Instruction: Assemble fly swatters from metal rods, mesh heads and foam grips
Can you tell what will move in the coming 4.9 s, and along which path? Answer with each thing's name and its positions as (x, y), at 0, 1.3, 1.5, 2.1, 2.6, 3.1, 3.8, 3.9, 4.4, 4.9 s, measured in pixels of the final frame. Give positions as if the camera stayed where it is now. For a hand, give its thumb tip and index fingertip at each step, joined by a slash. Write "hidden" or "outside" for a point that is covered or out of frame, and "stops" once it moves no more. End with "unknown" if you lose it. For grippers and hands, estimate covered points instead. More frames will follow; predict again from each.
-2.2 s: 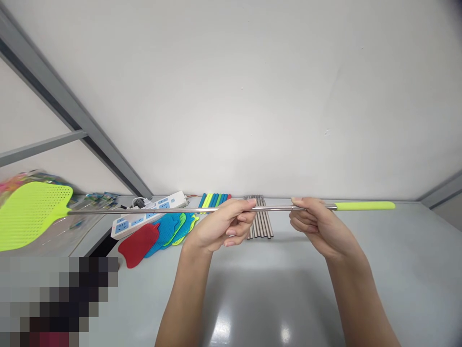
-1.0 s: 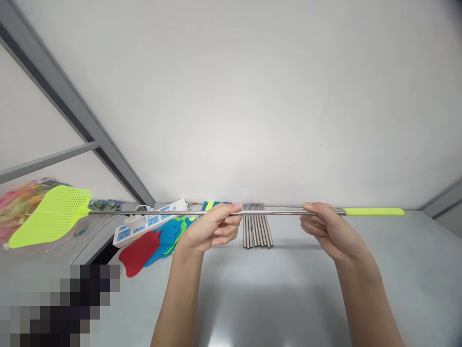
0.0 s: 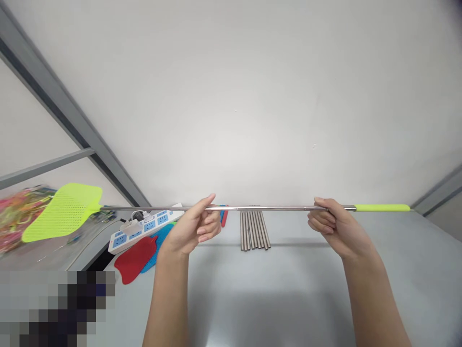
neon yellow fly swatter with telescopic metal rod: (231, 208) (213, 225) (213, 223) (215, 227) (218, 219) (212, 215) (207, 215) (210, 214) stops
left hand: (216, 197)/(205, 223) (266, 215)/(264, 243) (266, 219)/(257, 241) (260, 220)/(242, 240) (259, 214)/(246, 230) (257, 210)/(247, 226) (266, 209)/(261, 230) (267, 209)/(260, 229) (264, 207)/(251, 222) (261, 207)/(248, 221)
right hand: (316, 200)/(339, 219) (276, 213)/(285, 240) (269, 217)/(286, 241) (272, 218)/(298, 237) (272, 207)/(292, 227) (280, 202)/(291, 223) (274, 207)/(279, 230) (273, 207)/(281, 230) (277, 204)/(296, 220) (280, 203)/(300, 219)

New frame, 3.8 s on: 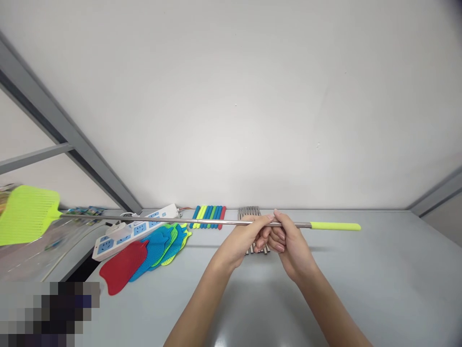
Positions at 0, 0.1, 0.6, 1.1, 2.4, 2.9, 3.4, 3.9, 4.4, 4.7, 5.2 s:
neon yellow fly swatter with telescopic metal rod: (205, 222) (207, 220) (214, 221) (210, 222) (206, 222) (205, 216) (206, 214) (210, 215) (214, 214) (218, 214) (224, 213)
left hand: (271, 215)/(265, 239) (271, 215)/(264, 238) (268, 213)/(253, 229) (265, 212)/(250, 228) (254, 212)/(237, 231) (244, 209)/(228, 226) (240, 208)/(224, 227) (240, 208)/(224, 227) (243, 208)/(228, 223) (249, 209)/(234, 223) (254, 209)/(240, 222)
right hand: (278, 212)/(284, 238) (277, 212)/(285, 237) (282, 209)/(303, 227) (286, 208)/(306, 226) (291, 208)/(313, 228) (292, 206)/(313, 223) (295, 205)/(315, 223) (298, 204)/(318, 223) (304, 203)/(324, 220) (313, 204)/(334, 220) (322, 205)/(341, 222)

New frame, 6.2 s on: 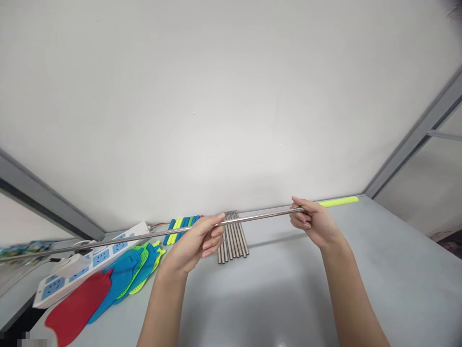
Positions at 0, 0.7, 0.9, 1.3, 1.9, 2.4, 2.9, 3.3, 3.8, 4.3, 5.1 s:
neon yellow fly swatter with telescopic metal rod: (195, 227) (199, 223) (198, 225) (196, 224) (208, 230) (229, 239) (274, 236) (298, 234) (292, 231) (296, 215) (308, 219)
left hand: (224, 216)/(211, 236) (212, 214)/(205, 236) (213, 215)/(206, 237) (211, 215)/(208, 233) (226, 219)/(220, 243) (251, 227)/(246, 255) (265, 234)/(255, 258) (274, 238)/(267, 260) (216, 214)/(227, 221) (191, 210)/(206, 217) (218, 214)/(231, 235)
right hand: (295, 198)/(310, 218) (305, 189)/(310, 203) (307, 188)/(315, 203) (303, 189)/(308, 203) (314, 191)/(311, 207) (310, 193)/(309, 208) (355, 196)/(360, 209) (368, 198)/(373, 211) unknown

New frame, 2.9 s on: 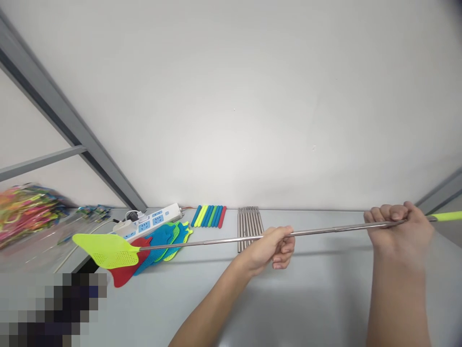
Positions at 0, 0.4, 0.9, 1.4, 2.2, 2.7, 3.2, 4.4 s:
neon yellow fly swatter with telescopic metal rod: (300, 233) (327, 235) (324, 229) (331, 214) (344, 220) (331, 216) (339, 225) (344, 208)
left hand: (293, 228)/(281, 249) (302, 233)/(293, 253) (248, 202)/(257, 210) (226, 194)/(238, 203) (249, 202)/(259, 224) (280, 260)/(287, 269) (264, 235)/(269, 219) (269, 230)/(264, 246)
right hand: (402, 207)/(407, 222) (419, 212)/(425, 226) unknown

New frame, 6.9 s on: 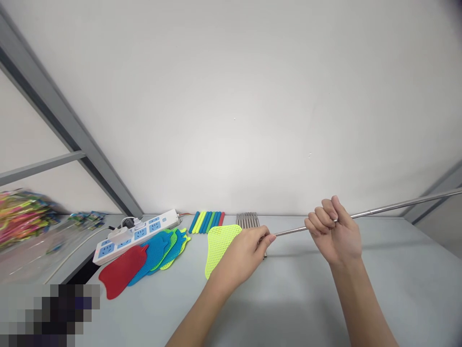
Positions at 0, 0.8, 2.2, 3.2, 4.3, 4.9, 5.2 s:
neon yellow fly swatter with telescopic metal rod: (365, 214) (366, 213) (367, 212) (363, 215) (372, 216) (376, 209) (378, 210)
left hand: (273, 235)/(268, 252) (277, 238)/(270, 256) (276, 237)/(269, 255) (268, 235)/(260, 252) (276, 243)/(274, 260) (282, 246)/(291, 251) (275, 247)/(293, 242)
right hand: (335, 200)/(338, 220) (340, 200)/(343, 220) (339, 201)/(342, 220) (334, 203)/(334, 224) (320, 209)/(318, 232) (327, 204)/(325, 227) (328, 203)/(328, 225)

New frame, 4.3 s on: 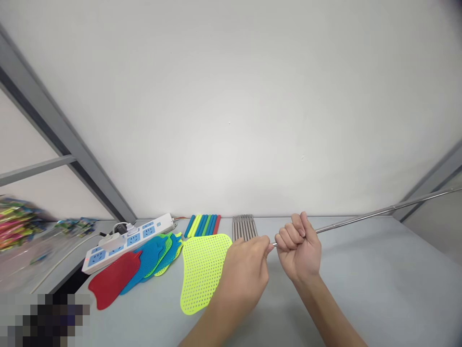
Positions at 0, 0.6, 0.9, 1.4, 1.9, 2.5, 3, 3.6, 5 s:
neon yellow fly swatter with telescopic metal rod: (350, 222) (353, 215) (354, 215) (354, 215) (358, 224) (359, 229) (359, 230) (359, 230) (362, 234)
left hand: (264, 247)/(263, 264) (270, 251)/(279, 255) (264, 252)/(281, 247) (277, 255)/(286, 238) (247, 239)/(251, 220) (230, 228)/(231, 209) (229, 227)/(227, 205) (229, 226)/(228, 205) (225, 224)/(224, 204)
right hand: (305, 214)/(304, 236) (312, 210)/(310, 232) (313, 209)/(312, 229) (316, 208)/(316, 228) (323, 207)/(323, 225) (327, 208)/(329, 224) (327, 209)/(330, 225) (328, 208)/(330, 225) (325, 212)/(325, 232)

